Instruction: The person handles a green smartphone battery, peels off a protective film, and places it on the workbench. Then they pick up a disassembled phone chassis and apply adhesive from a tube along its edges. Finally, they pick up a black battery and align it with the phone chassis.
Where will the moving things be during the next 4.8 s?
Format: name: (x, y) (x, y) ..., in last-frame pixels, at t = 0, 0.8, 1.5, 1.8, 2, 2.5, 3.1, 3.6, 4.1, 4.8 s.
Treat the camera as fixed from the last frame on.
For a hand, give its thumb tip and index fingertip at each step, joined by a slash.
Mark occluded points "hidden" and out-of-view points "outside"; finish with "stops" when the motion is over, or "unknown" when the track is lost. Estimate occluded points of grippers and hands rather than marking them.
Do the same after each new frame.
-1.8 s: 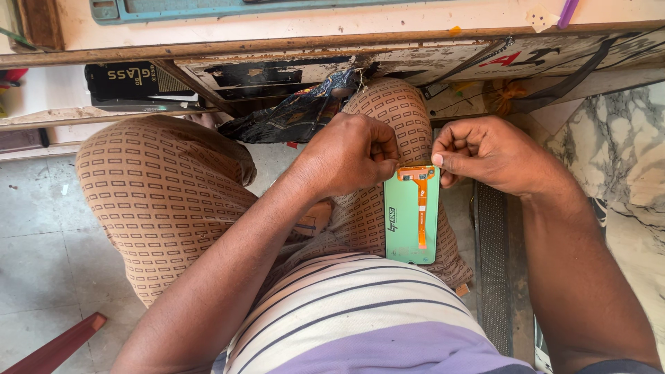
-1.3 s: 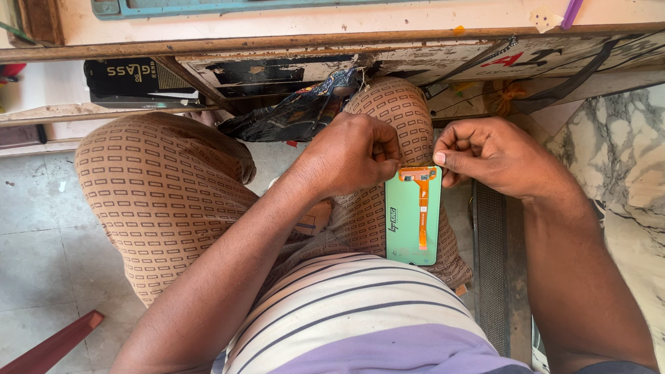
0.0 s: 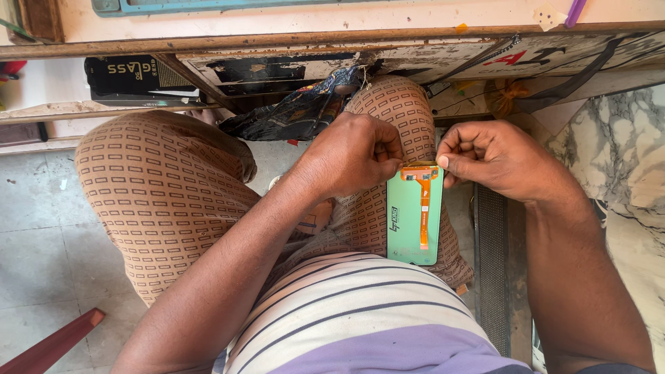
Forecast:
left hand: (390, 166)/(392, 159) (391, 166)/(392, 157) (393, 166)/(391, 161) (397, 165)/(393, 164) (398, 166)/(397, 164) (391, 174)/(388, 172) (409, 169)/(412, 171) (411, 168)/(409, 173) (411, 175)/(409, 175) (418, 180)/(416, 180)
right hand: (442, 162)/(441, 165) (441, 160)/(439, 162) (440, 163)/(439, 165) (448, 155)/(437, 158) (451, 160)/(438, 157) (426, 195)/(413, 182) (418, 201)/(411, 199) stops

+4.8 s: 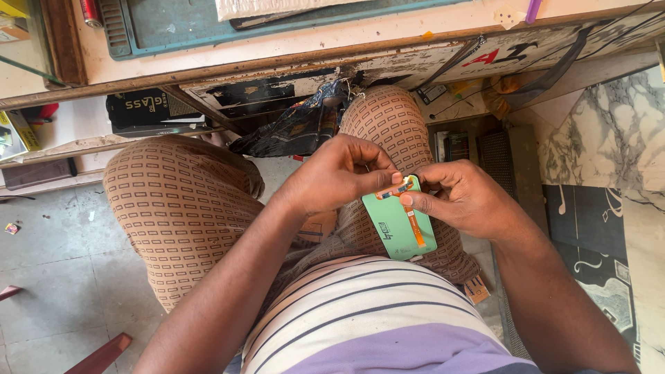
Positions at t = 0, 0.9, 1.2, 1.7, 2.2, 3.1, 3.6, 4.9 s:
green phone display panel with orange flex cable: (400, 218) (401, 219) (399, 217) (401, 218) (402, 219) (403, 218) (411, 226) (417, 235)
left hand: (400, 180)/(400, 181) (401, 186)/(398, 185) (400, 183)/(397, 183) (403, 181)/(399, 178) (384, 190)/(398, 180) (392, 191)/(397, 187) (409, 208)/(409, 202) (436, 235)/(427, 226)
right hand: (408, 202)/(401, 199) (419, 189)/(411, 191) (423, 180)/(411, 189) (416, 185)/(412, 181) (417, 186)/(411, 181) (423, 188)/(413, 183) (431, 204)/(453, 194) (465, 227)/(460, 206)

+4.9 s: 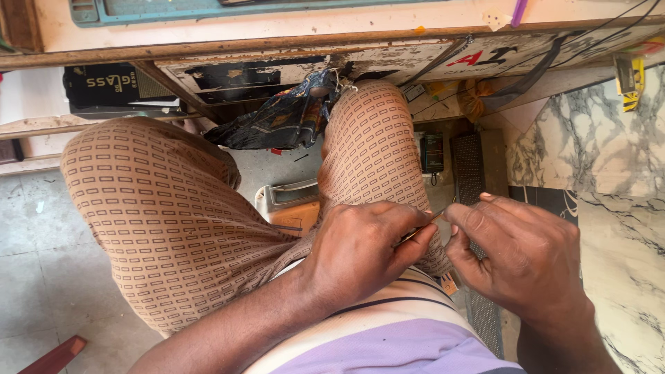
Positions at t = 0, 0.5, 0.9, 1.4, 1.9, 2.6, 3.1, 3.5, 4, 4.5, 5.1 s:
green phone display panel with orange flex cable: (412, 234) (418, 221) (414, 216) (407, 218) (407, 220) (410, 208) (404, 206) (394, 201) (402, 202) (403, 202) (411, 198)
left hand: (432, 235)/(422, 225) (426, 228)/(418, 220) (411, 213)/(410, 200) (411, 205)/(411, 195) (410, 211)/(410, 199) (419, 225)/(413, 189) (413, 224)/(401, 194) (400, 224)/(392, 184) (424, 226)/(409, 180) (397, 208)/(407, 199) (385, 184)/(415, 184)
right hand: (458, 228)/(456, 207) (463, 213)/(466, 198) (429, 212)/(430, 196) (426, 208)/(427, 195) (436, 205)/(431, 192) (422, 222)/(438, 212) (413, 217)/(428, 209) (404, 217)/(418, 210) (412, 212)/(427, 204) (415, 215)/(430, 206) (422, 212)/(438, 204)

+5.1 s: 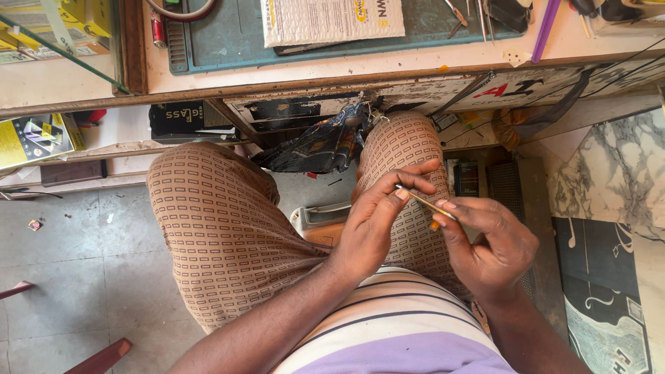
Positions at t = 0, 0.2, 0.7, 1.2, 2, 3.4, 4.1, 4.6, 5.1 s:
green phone display panel with orange flex cable: (426, 204) (435, 206) (430, 212) (427, 212) (431, 212) (424, 219) (431, 193) (417, 207) (414, 239)
left hand: (401, 191)/(429, 191) (416, 187)/(434, 180) (408, 188)/(412, 180) (402, 189)/(410, 181) (431, 204)/(435, 192) (439, 222)/(437, 211) (403, 202)/(411, 198) (391, 209)/(392, 196) (394, 224)/(395, 216)
right hand: (437, 217)/(451, 209) (453, 210)/(468, 203) (448, 209)/(457, 201) (446, 209)/(454, 199) (460, 200)/(455, 192) (471, 203)/(450, 198) (486, 170)/(478, 158) (473, 196)/(465, 196) (498, 206)/(428, 221)

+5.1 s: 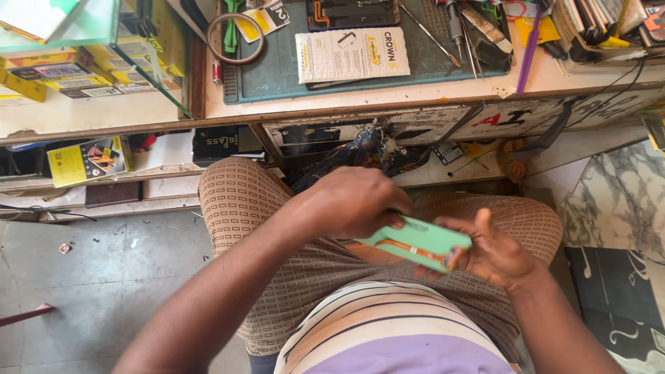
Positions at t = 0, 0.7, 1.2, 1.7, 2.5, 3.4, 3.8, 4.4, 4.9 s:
green phone display panel with orange flex cable: (416, 241) (431, 229) (425, 229) (463, 170) (356, 87) (422, 240) (433, 245) outside outside
white padded CROWN envelope: (352, 55) (352, 55) (349, 51) (333, 51) (318, 91) (411, 234) (422, 239) (168, 8) outside
left hand: (397, 225)/(398, 221) (346, 94)/(338, 39) (330, 62)/(329, 59) (309, 84)/(306, 77) (332, 103)/(322, 80) (402, 239)/(407, 224) (412, 241)/(416, 229) (220, 36)/(197, 4) (154, 20)/outside
right hand: (487, 210)/(428, 228) (468, 253)/(423, 216) (459, 251)/(421, 217) (509, 196)/(439, 165) (372, 110)/(363, 102) (442, 197)/(452, 169) (460, 187)/(463, 171) (465, 191)/(461, 183) (457, 190)/(453, 186)

